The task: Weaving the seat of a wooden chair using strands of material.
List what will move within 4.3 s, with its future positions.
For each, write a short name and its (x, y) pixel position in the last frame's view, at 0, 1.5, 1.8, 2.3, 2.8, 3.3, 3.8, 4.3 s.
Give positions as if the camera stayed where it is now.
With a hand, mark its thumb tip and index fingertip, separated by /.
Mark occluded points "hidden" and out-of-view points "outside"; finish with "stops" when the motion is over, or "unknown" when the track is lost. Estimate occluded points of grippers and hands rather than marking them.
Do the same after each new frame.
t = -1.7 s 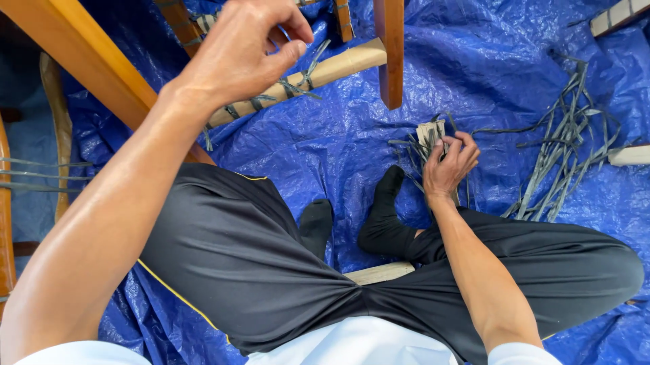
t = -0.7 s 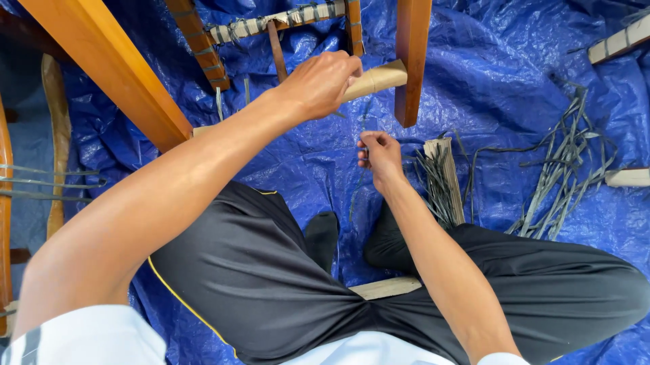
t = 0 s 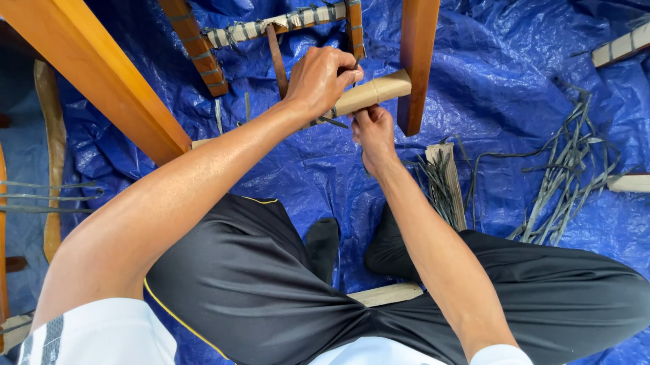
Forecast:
gray binding strip: (360, 112) (364, 94) stops
left hand: (359, 76)/(356, 75) (363, 75)/(349, 72) (352, 59)/(341, 63) (365, 76)/(354, 66) (372, 92)/(362, 81) (358, 87)/(351, 78) (359, 97)/(358, 86) (356, 84)/(350, 83)
right hand: (356, 104)/(351, 113) (343, 102)/(338, 99) (357, 111)/(341, 116) (368, 98)/(371, 94) (362, 91)/(358, 84) (364, 80)/(356, 92) (367, 86)/(362, 91) (363, 94)/(368, 92)

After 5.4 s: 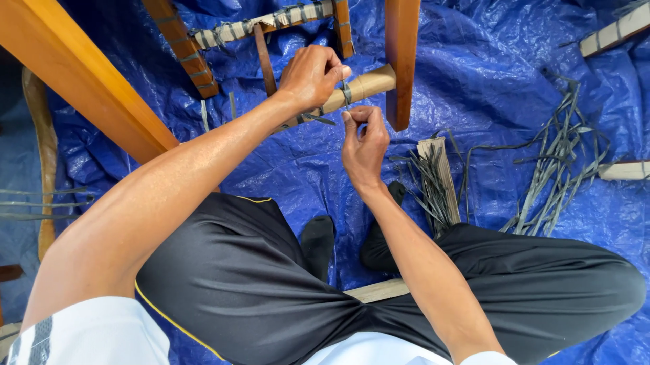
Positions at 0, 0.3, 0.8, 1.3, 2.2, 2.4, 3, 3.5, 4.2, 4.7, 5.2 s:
gray binding strip: (346, 93) (348, 94) (356, 115) stops
gray binding strip: hidden hidden hidden hidden (402, 144) (407, 136) (365, 137) (365, 146) (373, 113) (382, 93) (381, 91)
left hand: (350, 70)/(337, 72) (349, 63)/(339, 59) (362, 105)/(360, 82) (374, 148)/(374, 125) (401, 132)/(394, 122) (381, 88)/(378, 79) (360, 104)/(364, 87) (377, 85)/(364, 73) (375, 84)/(366, 75) (374, 102)/(374, 96) (377, 83)/(368, 74)
right hand: (346, 111)/(356, 119) (363, 157)/(369, 157) (446, 187)/(446, 186) (424, 184)/(430, 169) (403, 161)/(408, 148) (404, 156)/(394, 160) (371, 107)/(364, 110) (386, 95)/(369, 104) (377, 111)/(368, 124) (389, 51)/(390, 67) (419, 78)/(402, 83)

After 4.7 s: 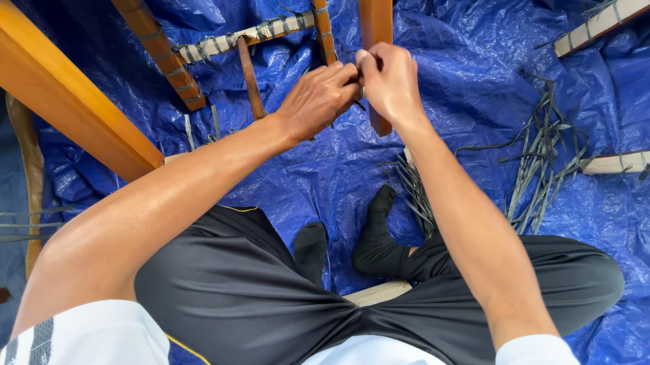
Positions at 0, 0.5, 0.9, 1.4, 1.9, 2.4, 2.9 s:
left hand: (352, 99)/(351, 93) (354, 81)/(345, 72) (349, 69)/(337, 68) (341, 55)/(340, 53) (355, 55)/(341, 52) (358, 84)/(349, 74) (360, 67)/(351, 63)
right hand: (363, 48)/(365, 64) (392, 72)/(377, 79) (339, 102)/(338, 92) (357, 109)/(351, 124) (375, 121)/(375, 119) (363, 72)/(367, 77) (352, 80)/(352, 87)

